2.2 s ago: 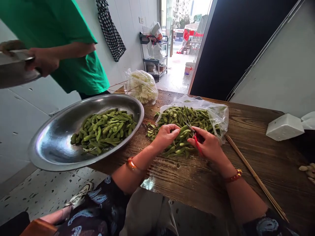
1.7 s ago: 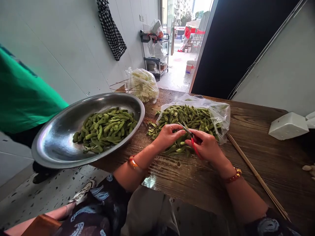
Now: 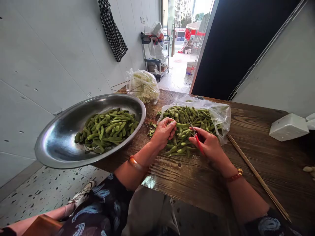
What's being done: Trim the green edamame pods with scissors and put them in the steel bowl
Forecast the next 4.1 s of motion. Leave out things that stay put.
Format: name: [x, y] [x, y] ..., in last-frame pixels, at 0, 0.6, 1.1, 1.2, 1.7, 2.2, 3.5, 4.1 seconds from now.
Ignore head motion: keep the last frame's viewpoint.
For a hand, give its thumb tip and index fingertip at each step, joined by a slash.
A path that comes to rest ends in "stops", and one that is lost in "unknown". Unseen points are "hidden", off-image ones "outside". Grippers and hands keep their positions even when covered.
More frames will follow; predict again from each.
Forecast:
red-handled scissors: [196, 136] [196, 137] [193, 139] [192, 139] [190, 140] [195, 138] [198, 135] [198, 137]
green edamame pod: hidden hidden hidden hidden hidden hidden [181, 123] [187, 130]
left hand: [178, 122]/[175, 123] [182, 125]/[177, 126] [179, 122]/[175, 124] [178, 121]/[174, 124] [177, 120]/[174, 126] [174, 119]/[173, 124] [181, 127]/[178, 128] [187, 134]/[185, 134]
right hand: [189, 138]/[190, 129] [189, 137]/[190, 132] [187, 140]/[187, 134] [186, 141]/[186, 135] [184, 143]/[185, 136] [188, 138]/[189, 132] stops

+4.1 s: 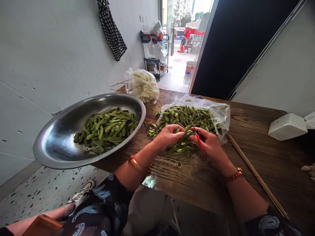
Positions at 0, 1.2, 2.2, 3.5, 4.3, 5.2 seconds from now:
green edamame pod: [187, 130] [182, 126] [179, 127] hidden hidden hidden
left hand: [186, 133]/[185, 134] [180, 123]/[177, 125] [177, 120]/[175, 125] [186, 134]/[182, 137] [193, 140]/[189, 144] [188, 135]/[186, 137]

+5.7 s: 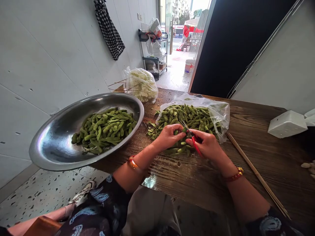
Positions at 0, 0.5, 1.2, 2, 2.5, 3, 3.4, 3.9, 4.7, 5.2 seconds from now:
red-handled scissors: [192, 137] [195, 135] [193, 136] [196, 132] [199, 127] [202, 129] [202, 130] [200, 130] [201, 131] [195, 133]
left hand: [187, 134]/[184, 136] [180, 124]/[175, 124] [186, 130]/[181, 130] [180, 122]/[176, 128] [129, 106]/[126, 107] [118, 132]/[118, 129] [151, 138]/[150, 132] [176, 145]/[176, 143] [189, 122]/[182, 123] [188, 129]/[188, 129]
right hand: [187, 140]/[186, 132] [188, 137]/[188, 129] [187, 138]/[187, 130] [190, 135]/[190, 129] [195, 133]/[195, 127] [198, 131]/[198, 125] [198, 130]/[199, 124] [197, 129]/[197, 124] [194, 131]/[195, 123] [189, 136]/[191, 127]

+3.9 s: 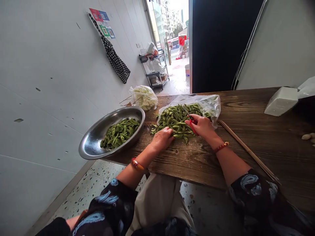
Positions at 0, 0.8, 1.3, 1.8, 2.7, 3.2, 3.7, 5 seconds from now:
red-handled scissors: [190, 122] [190, 122] [185, 125] [183, 127] [181, 128] [184, 126] [183, 126] [187, 123]
left hand: [174, 138]/[173, 136] [174, 116]/[172, 118] [176, 121]/[178, 122] [177, 123]/[180, 125] [177, 123]/[176, 129] [169, 118]/[169, 118] [173, 119]/[173, 119] [172, 122]/[172, 123]
right hand: [186, 122]/[188, 118] [183, 123]/[186, 117] [180, 127]/[182, 120] [179, 133]/[179, 122] [177, 132]/[178, 130] [178, 129]/[181, 122] [177, 129]/[180, 120] [181, 124]/[184, 119]

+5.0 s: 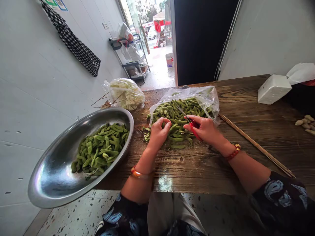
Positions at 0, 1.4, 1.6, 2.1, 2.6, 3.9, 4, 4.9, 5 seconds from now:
red-handled scissors: [190, 124] [185, 132] [185, 132] [184, 133] [189, 127] [187, 128] [190, 126] [193, 122] [192, 122]
green edamame pod: [173, 127] [173, 128] [173, 128] [173, 129] [173, 124] [172, 123] [160, 122] hidden hidden
green edamame pod: hidden hidden hidden hidden hidden hidden hidden [177, 131] [179, 124]
left hand: [172, 125]/[171, 125] [183, 128]/[181, 127] [183, 128]/[180, 129] [181, 129]/[178, 129] [170, 121]/[167, 121] [167, 119]/[165, 122] [159, 117]/[159, 121] [179, 135]/[177, 135] [178, 129]/[175, 130]
right hand: [184, 127]/[185, 119] [179, 138]/[179, 125] [179, 137]/[179, 129] [180, 137]/[181, 135] [182, 132]/[182, 122] [181, 132]/[181, 124] [183, 129]/[184, 120] [186, 125]/[186, 117] [185, 125]/[187, 117]

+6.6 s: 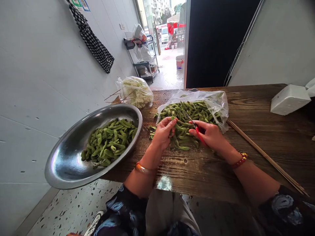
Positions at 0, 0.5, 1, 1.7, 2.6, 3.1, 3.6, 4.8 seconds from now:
red-handled scissors: [196, 129] [194, 129] [195, 129] [203, 125] [201, 124] [196, 128] [191, 131] [195, 128]
green edamame pod: [174, 120] [179, 121] [182, 122] [171, 122] hidden hidden hidden hidden
green edamame pod: hidden hidden hidden hidden [186, 125] [185, 126] [179, 127] [183, 125]
left hand: [178, 120]/[176, 121] [177, 120]/[174, 121] [179, 121]/[177, 122] [178, 122]/[175, 125] [184, 127]/[181, 129] [181, 125]/[180, 124] [183, 126]/[179, 125] [180, 123]/[177, 124]
right hand: [189, 131]/[189, 123] [187, 133]/[189, 123] [188, 131]/[188, 125] [195, 125]/[194, 119] [194, 125]/[194, 120] [190, 131]/[190, 123] [187, 138]/[187, 128] [188, 133]/[189, 123]

